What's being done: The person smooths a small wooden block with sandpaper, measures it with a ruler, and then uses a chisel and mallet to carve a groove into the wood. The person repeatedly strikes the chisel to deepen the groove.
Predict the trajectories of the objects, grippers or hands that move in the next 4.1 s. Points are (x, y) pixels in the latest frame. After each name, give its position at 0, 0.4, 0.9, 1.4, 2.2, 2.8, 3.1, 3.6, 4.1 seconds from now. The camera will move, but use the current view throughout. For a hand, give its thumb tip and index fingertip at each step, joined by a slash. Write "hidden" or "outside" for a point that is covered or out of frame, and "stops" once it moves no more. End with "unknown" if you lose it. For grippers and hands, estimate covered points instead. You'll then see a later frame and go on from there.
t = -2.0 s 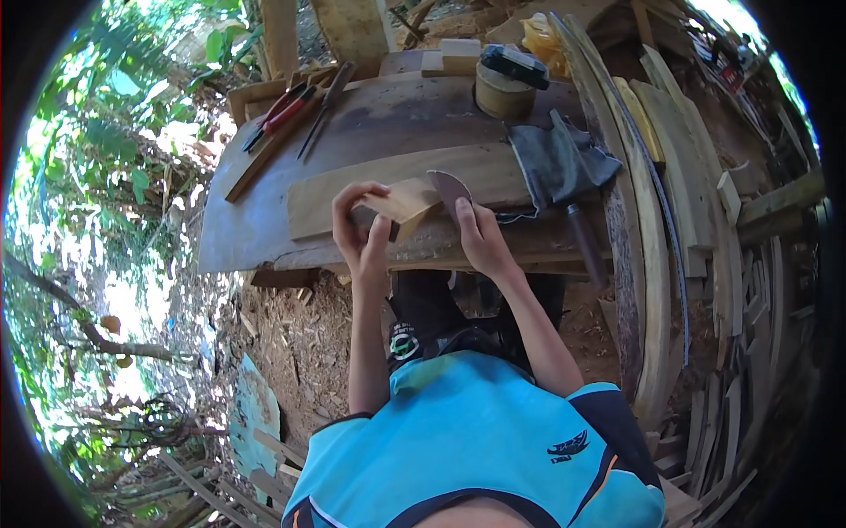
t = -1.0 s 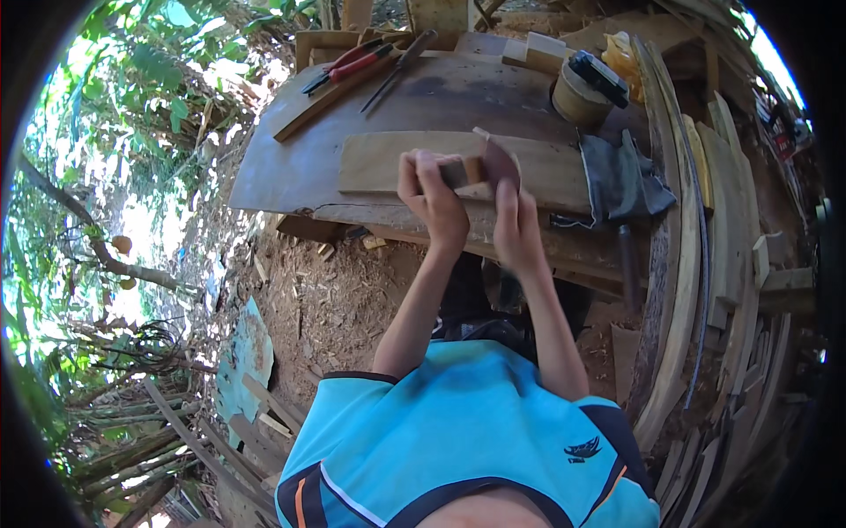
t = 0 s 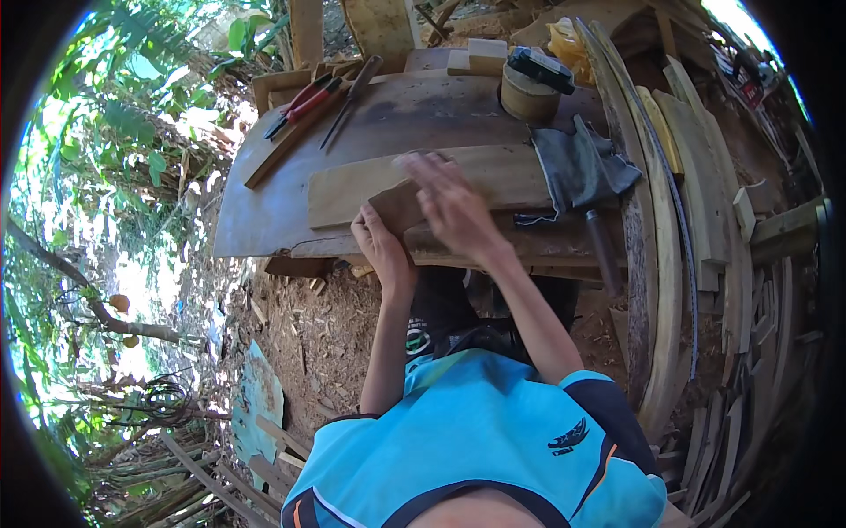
small wooden block: (399, 207) (446, 181) (446, 181) (447, 184) (415, 175) (444, 184) (447, 181) (452, 181) (419, 182)
round sandpaper disc: (412, 165) (408, 208) (420, 211) (406, 220) (497, 161) (460, 174) (457, 158) (459, 148) (540, 123)
left hand: (366, 208)/(376, 205) (442, 224)/(401, 181) (447, 224)/(409, 187) (446, 232)/(412, 198) (440, 191)/(439, 159) (440, 195)/(433, 188) (440, 194)/(432, 186) (446, 191)/(439, 183) (451, 188)/(448, 164)
right hand: (429, 185)/(413, 158) (448, 208)/(423, 190) (456, 205)/(437, 187) (445, 216)/(419, 199) (509, 164)/(482, 142) (482, 158)/(461, 146) (483, 145)/(459, 136) (476, 137)/(452, 125) (558, 126)/(569, 114)

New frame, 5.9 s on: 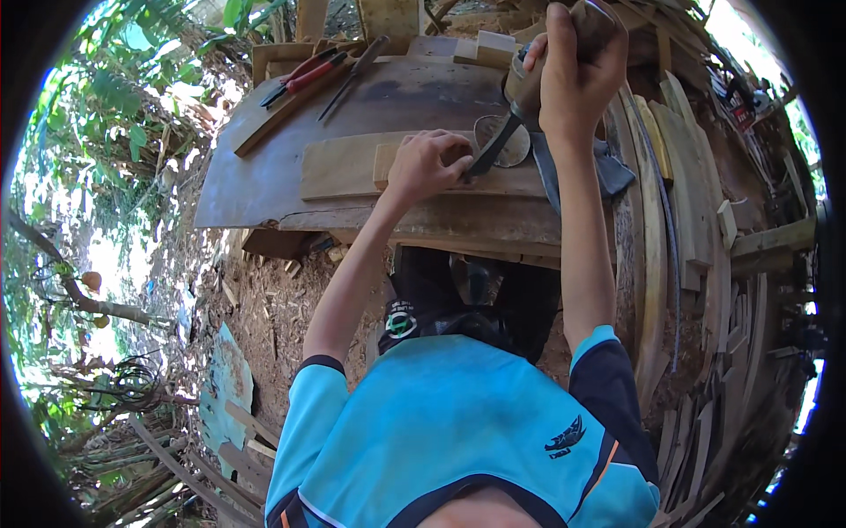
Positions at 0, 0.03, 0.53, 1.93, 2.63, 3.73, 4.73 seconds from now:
small wooden block: (389, 165) (388, 166) (387, 162) (446, 162) (445, 167) (447, 161) (418, 166)
wooden-handled chisel: (531, 90) (531, 88) (520, 81) (582, 125) (569, 124) (566, 127) (632, 181)
left hand: (468, 160)/(465, 148) (468, 160)/(465, 147) (462, 169)/(461, 141) (441, 121)/(439, 119) (446, 125)/(444, 120) (438, 126)/(437, 122) (410, 188)/(390, 166)
right hand: (556, 8)/outside (553, 5)/outside (501, 31)/(528, 8) (584, 87)/(618, 82) (558, 105)/(592, 100) (537, 106)/(561, 99) (663, 187)/(650, 180)

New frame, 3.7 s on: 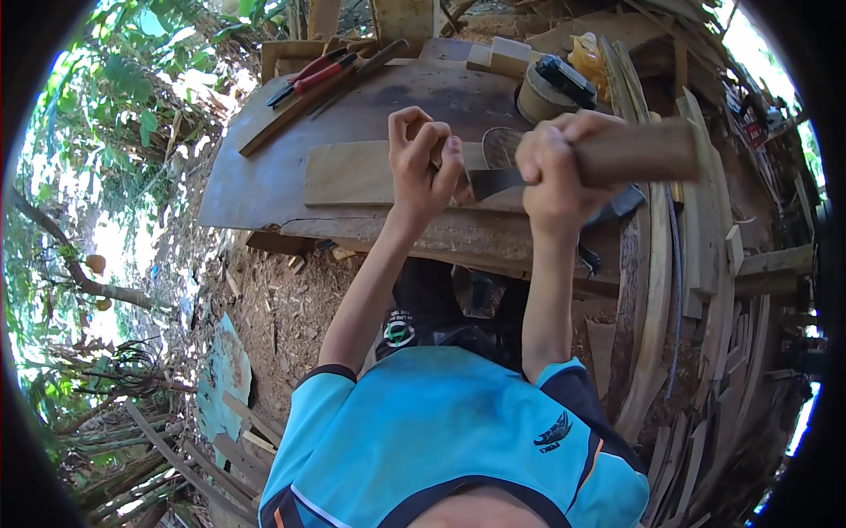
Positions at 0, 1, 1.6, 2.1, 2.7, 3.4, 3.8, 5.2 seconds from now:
small wooden block: (456, 178) (426, 177) (424, 169) (451, 169) (432, 173) (438, 172) (440, 173) (424, 181)
round sandpaper disc: (502, 148) (502, 148) (502, 148) (507, 149) (490, 170) (490, 164) (486, 186) (472, 182)
wooden-handled chisel: (582, 161) (645, 206) (621, 207) stops
left hand: (449, 141)/(448, 136) (417, 199)/(398, 176) (458, 189)/(457, 180) (441, 164)/(437, 165) (436, 169)/(414, 153) (441, 172)/(427, 163) (451, 157)/(438, 140) (425, 177)/(395, 151)
right hand: (553, 133)/(579, 128) (675, 216)/(662, 206) (508, 164)/(521, 136) (502, 155)/(508, 134) (489, 186)/(477, 178) (479, 188)/(469, 181) (476, 201)/(470, 181) (462, 203)/(465, 167)

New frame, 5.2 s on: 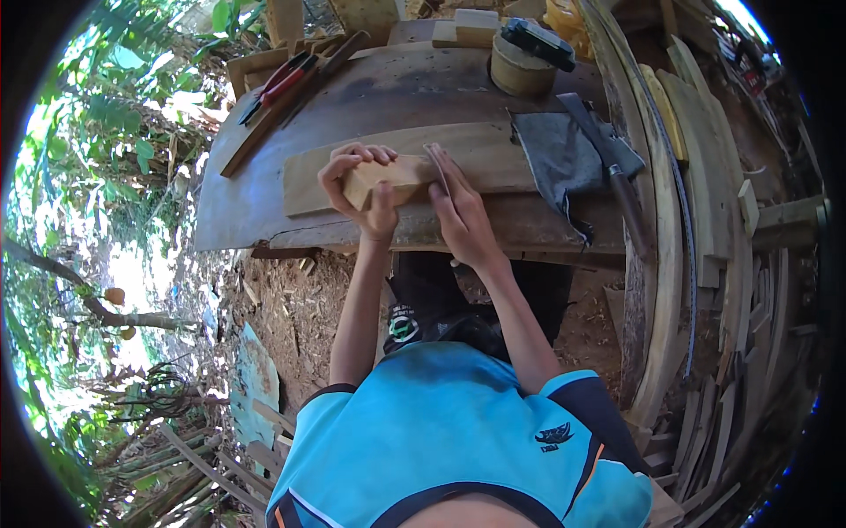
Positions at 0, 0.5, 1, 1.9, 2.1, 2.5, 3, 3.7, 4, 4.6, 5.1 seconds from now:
small wooden block: (387, 180) (389, 177) (399, 191) (395, 184) (406, 164) (406, 160) (406, 159) (403, 162) (403, 159) (401, 156) (407, 160)
round sandpaper disc: (438, 172) (442, 174) (448, 196) (457, 200) (454, 224) (463, 152) (463, 163) (460, 200) (458, 201) (461, 171) (478, 181)
left hand: (386, 175)/(352, 154) (401, 161)/(363, 152) (415, 184)/(370, 177) (408, 179)/(357, 159) (438, 159)/(379, 131) (436, 161)/(377, 129) (433, 162)/(376, 129) (426, 160)/(367, 129) (428, 161)/(369, 127) (427, 156)/(370, 125) (436, 156)/(377, 127)
right hand: (436, 194)/(434, 154) (444, 190)/(433, 163) (447, 199)/(439, 170) (460, 218)/(464, 189) (456, 220)/(459, 203) (463, 147)/(465, 133) (464, 168)/(463, 159) (466, 180)/(462, 180) (461, 181)/(457, 177) (457, 196)/(450, 170) (462, 204)/(454, 172)

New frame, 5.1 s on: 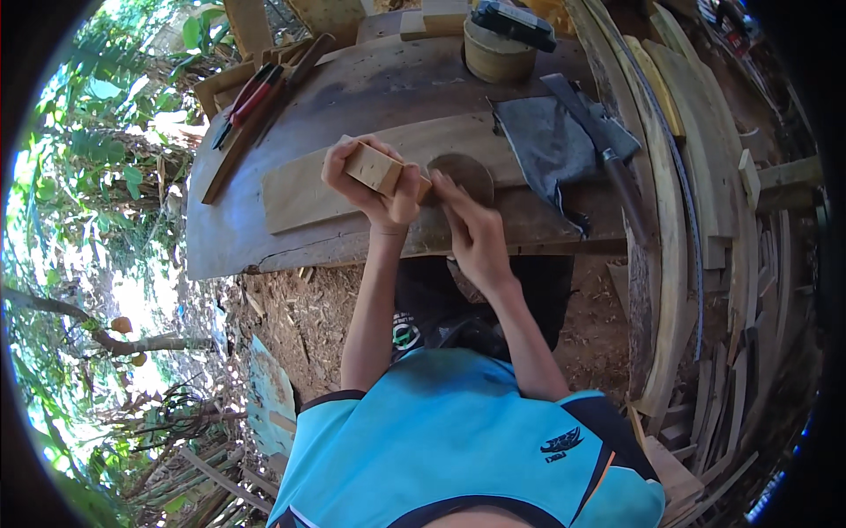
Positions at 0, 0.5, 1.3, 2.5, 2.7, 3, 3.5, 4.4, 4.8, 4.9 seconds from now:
small wooden block: (381, 172) (386, 179) (368, 174) (397, 161) (387, 176) (381, 198) (395, 172) (405, 176) (406, 169) (404, 162)
round sandpaper disc: (461, 181) (456, 176) (445, 130) (340, 191) (366, 177) (403, 158) (455, 135) (440, 158) (423, 159) (367, 193)
left hand: (411, 163)/(344, 141) (410, 167)/(343, 144) (360, 190)/(310, 181) (404, 211)/(345, 155) (405, 211)/(359, 153) (416, 218)/(371, 163) (395, 194)/(359, 158) (423, 202)/(393, 146) (425, 198)/(353, 127) (423, 204)/(352, 133)
right hand: (448, 207)/(434, 175) (443, 207)/(432, 176) (434, 139)/(427, 115) (388, 188)/(359, 161) (404, 168)/(379, 132) (403, 185)/(380, 136) (464, 125)/(442, 105) (447, 161)/(439, 138) (426, 167)/(405, 144) (413, 184)/(391, 154)

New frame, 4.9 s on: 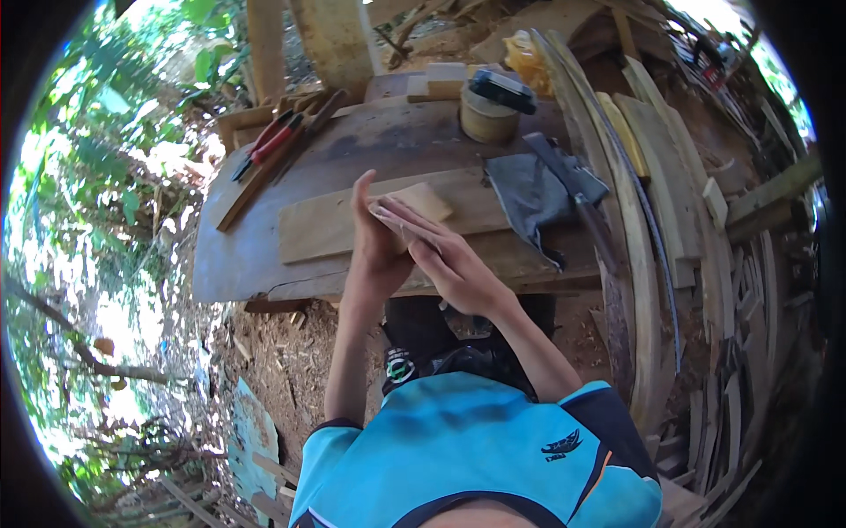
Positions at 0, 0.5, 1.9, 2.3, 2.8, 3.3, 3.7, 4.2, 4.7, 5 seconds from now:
small wooden block: (418, 205) (426, 204) (385, 222) (417, 240) (461, 245) (450, 311) (340, 253) (399, 270) (438, 324) (328, 233)
round sandpaper disc: (394, 222) (420, 225) (467, 169) (480, 168) stops
grey cloth: (535, 193) (535, 193) (535, 193) (556, 185) (516, 157) (424, 233) (500, 313) (414, 263) (385, 238) (339, 288)
left hand: (431, 241)/(377, 176) (425, 242)/(381, 185) (381, 230)/(358, 198) (380, 218)/(424, 203) (424, 226)/(463, 215) (397, 258)/(414, 230) (290, 251)/(334, 211) (403, 270)/(398, 238) (376, 263)/(382, 232) (317, 254)/(314, 225)
right hand: (426, 221)/(407, 197) (427, 230)/(413, 198) (448, 179)/(456, 149) (560, 167)/(568, 166) (527, 170)/(522, 134) (424, 250)/(419, 187) (523, 280)/(500, 255) (409, 226)/(405, 162) (387, 221)/(372, 167) (369, 321)/(349, 272)

